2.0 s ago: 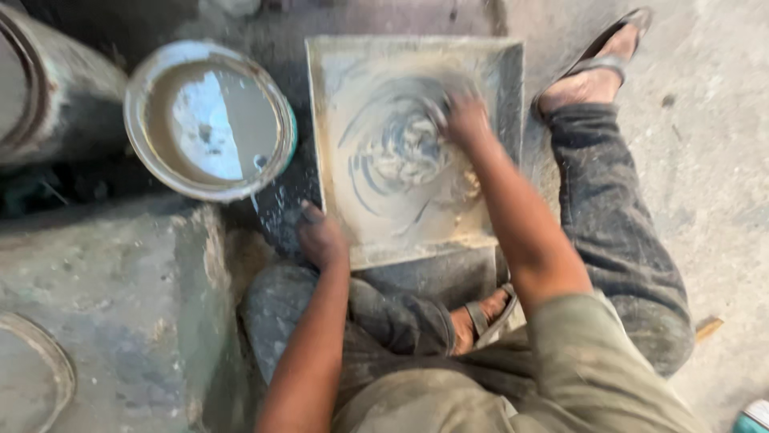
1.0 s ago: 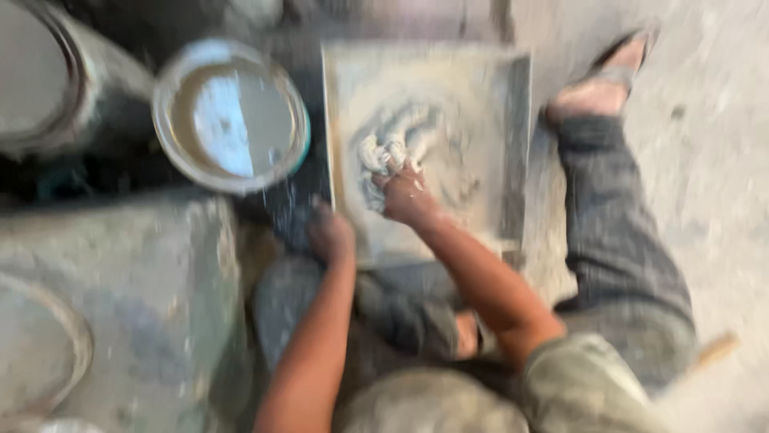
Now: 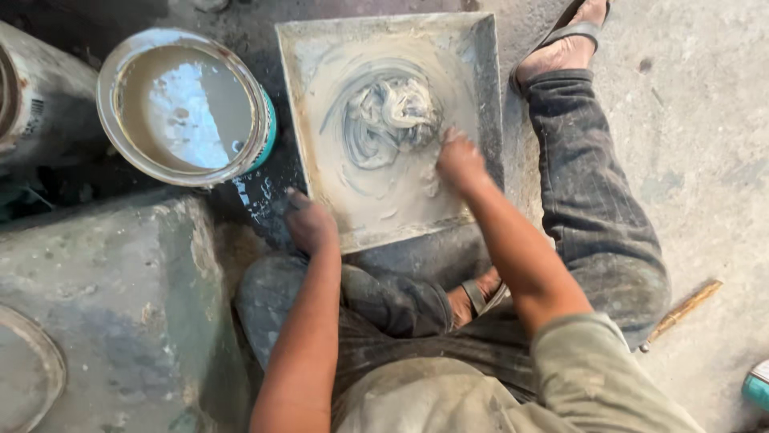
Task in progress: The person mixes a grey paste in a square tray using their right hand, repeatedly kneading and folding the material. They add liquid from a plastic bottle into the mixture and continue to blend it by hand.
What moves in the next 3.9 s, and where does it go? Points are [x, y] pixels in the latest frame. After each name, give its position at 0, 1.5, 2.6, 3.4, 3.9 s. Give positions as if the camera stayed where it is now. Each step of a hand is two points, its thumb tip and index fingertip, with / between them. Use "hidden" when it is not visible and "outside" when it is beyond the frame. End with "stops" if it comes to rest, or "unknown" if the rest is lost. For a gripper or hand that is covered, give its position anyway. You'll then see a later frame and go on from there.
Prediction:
lump of grey paste: [394, 114] [401, 121] [397, 110] [410, 140] [387, 91]
right hand: [442, 145]/[444, 115] [424, 123]/[435, 89] [371, 158]/[360, 153] [417, 185]/[454, 141] [382, 152]/[371, 123]

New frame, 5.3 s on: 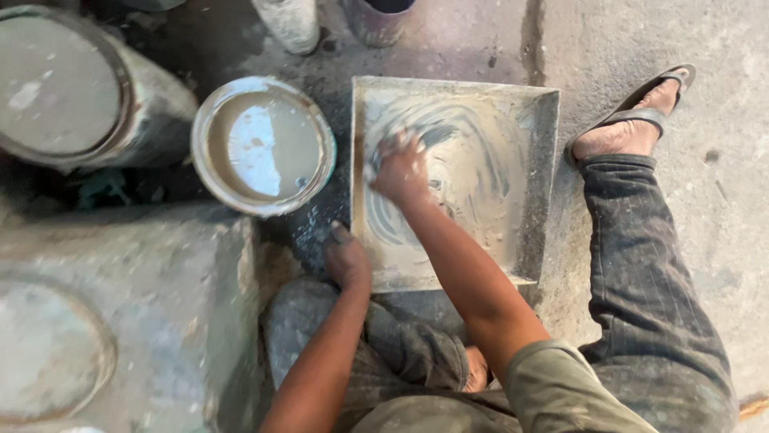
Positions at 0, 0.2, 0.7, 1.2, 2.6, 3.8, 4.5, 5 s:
lump of grey paste: [406, 150] [436, 189] [448, 179] [438, 180] [431, 180] [437, 188] [447, 173] [450, 195]
right hand: [375, 180]/[385, 141] [403, 242]/[389, 228] [451, 203]/[451, 174] [398, 230]/[390, 220] [414, 245]/[408, 205] [381, 236]/[374, 216] [402, 212]/[400, 204] [438, 218]/[468, 182]

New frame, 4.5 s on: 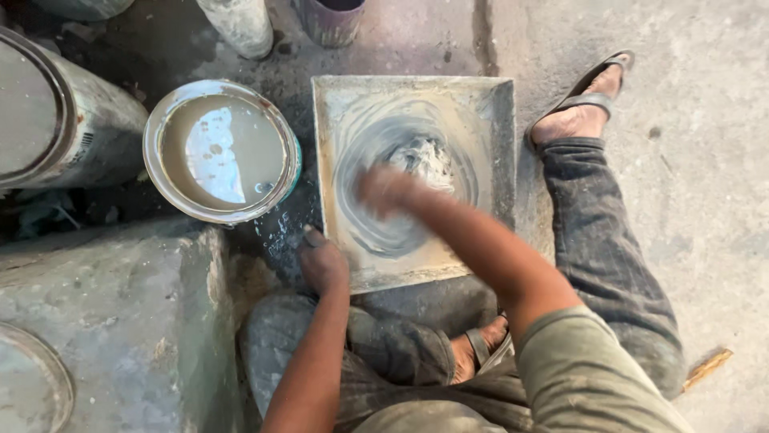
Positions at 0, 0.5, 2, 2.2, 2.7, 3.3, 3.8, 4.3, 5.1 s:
lump of grey paste: [421, 165] [426, 187] [406, 168] [414, 182] [425, 178] [433, 180] [416, 171] [415, 155] [415, 145]
right hand: [380, 208]/[377, 200] [416, 210]/[442, 172] [401, 150]/[407, 138] [351, 202]/[352, 181] [371, 203]/[360, 166] [431, 219]/[439, 197] [383, 210]/[358, 173] [342, 158]/[340, 121] [358, 152]/[367, 115]

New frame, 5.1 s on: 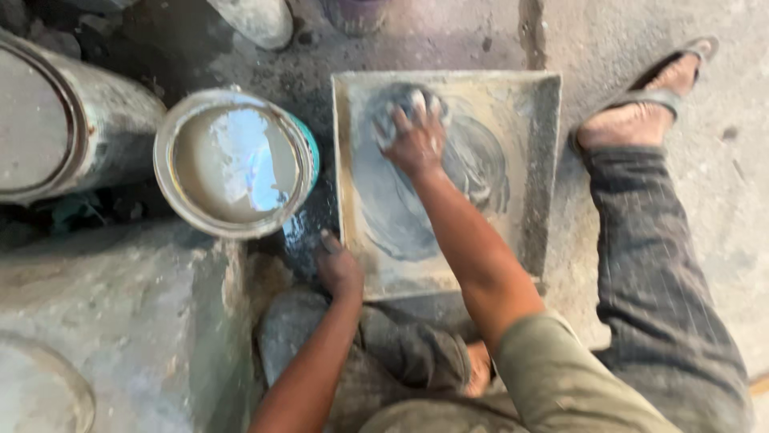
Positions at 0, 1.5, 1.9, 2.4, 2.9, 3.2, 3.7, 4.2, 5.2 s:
lump of grey paste: [439, 138] [448, 182] [437, 191] [441, 198] [430, 144] [440, 180] [429, 145] [458, 190] [450, 193]
left hand: [325, 231]/[330, 240] [326, 224]/[336, 233] [332, 223]/[339, 239] [330, 223]/[340, 234] [328, 225]/[336, 237] [333, 216]/[338, 231] [325, 231]/[334, 241] [331, 222]/[335, 227] [330, 214]/[339, 235]
right hand: [377, 143]/[388, 103] [429, 165]/[416, 146] [410, 171]/[397, 148] [458, 217]/[465, 200] [361, 139]/[365, 107] [417, 238]/[408, 229] [359, 148]/[366, 119] [471, 229]/[470, 215] [456, 225]/[487, 190]

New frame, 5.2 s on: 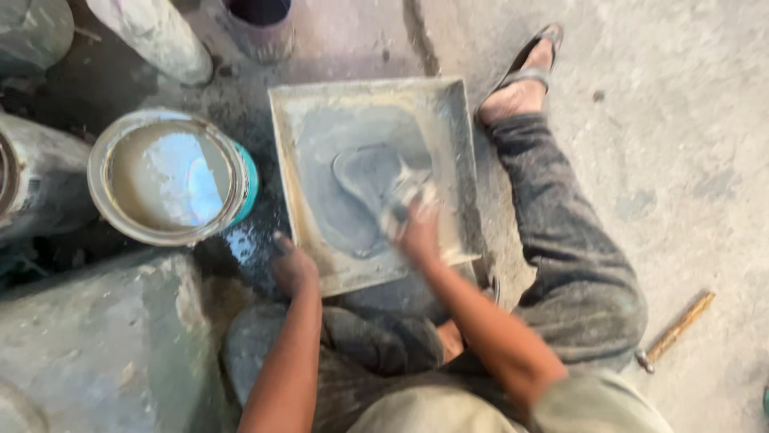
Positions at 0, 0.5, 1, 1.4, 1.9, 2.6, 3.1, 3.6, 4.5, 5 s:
lump of grey paste: [384, 190] [363, 179] [387, 190] [374, 161] [399, 182] [398, 169] [380, 158] [373, 188] [371, 179] [397, 172]
left hand: [278, 233]/[293, 254] [278, 250]/[287, 266] [279, 242]/[283, 256] [282, 250]/[289, 265] [288, 254]/[293, 260] [292, 243]/[297, 255] [285, 258]/[289, 267] [283, 246]/[290, 255] [295, 243]/[295, 254] [287, 254]/[293, 265]
right hand: [397, 218]/[415, 180] [315, 165]/[316, 138] [394, 226]/[394, 209] [316, 145]/[322, 117] [359, 202]/[364, 176] [396, 229]/[386, 208] [315, 158]/[307, 145] [394, 199]/[410, 181] [349, 246]/[336, 231] [328, 156]/[336, 125]

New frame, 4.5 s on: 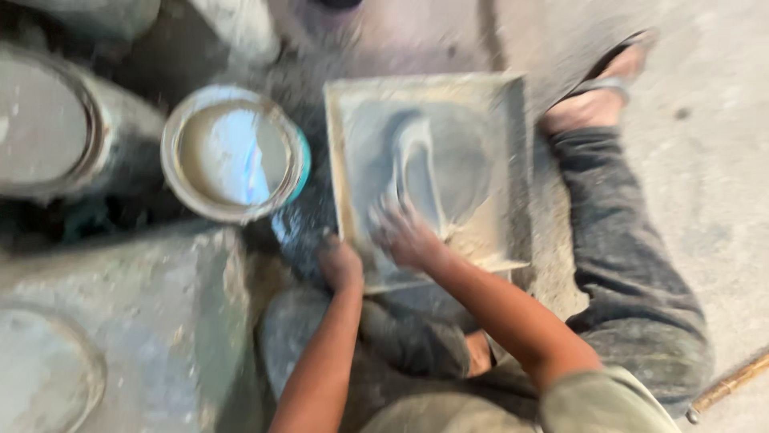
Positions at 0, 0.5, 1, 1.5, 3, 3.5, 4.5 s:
lump of grey paste: [415, 174] [442, 171] [434, 181] [439, 158] [411, 170] [411, 170] [388, 146]
left hand: [333, 230]/[331, 240] [324, 240]/[328, 251] [320, 235]/[324, 247] [325, 216]/[330, 227] [297, 232]/[307, 246] [315, 249]/[303, 246] [320, 235]/[317, 240]
right hand: [386, 241]/[374, 224] [377, 148]/[390, 117] [426, 210]/[440, 173] [362, 154]/[381, 113] [625, 179]/[607, 156] [654, 155]/[659, 141] [365, 169]/[375, 125]

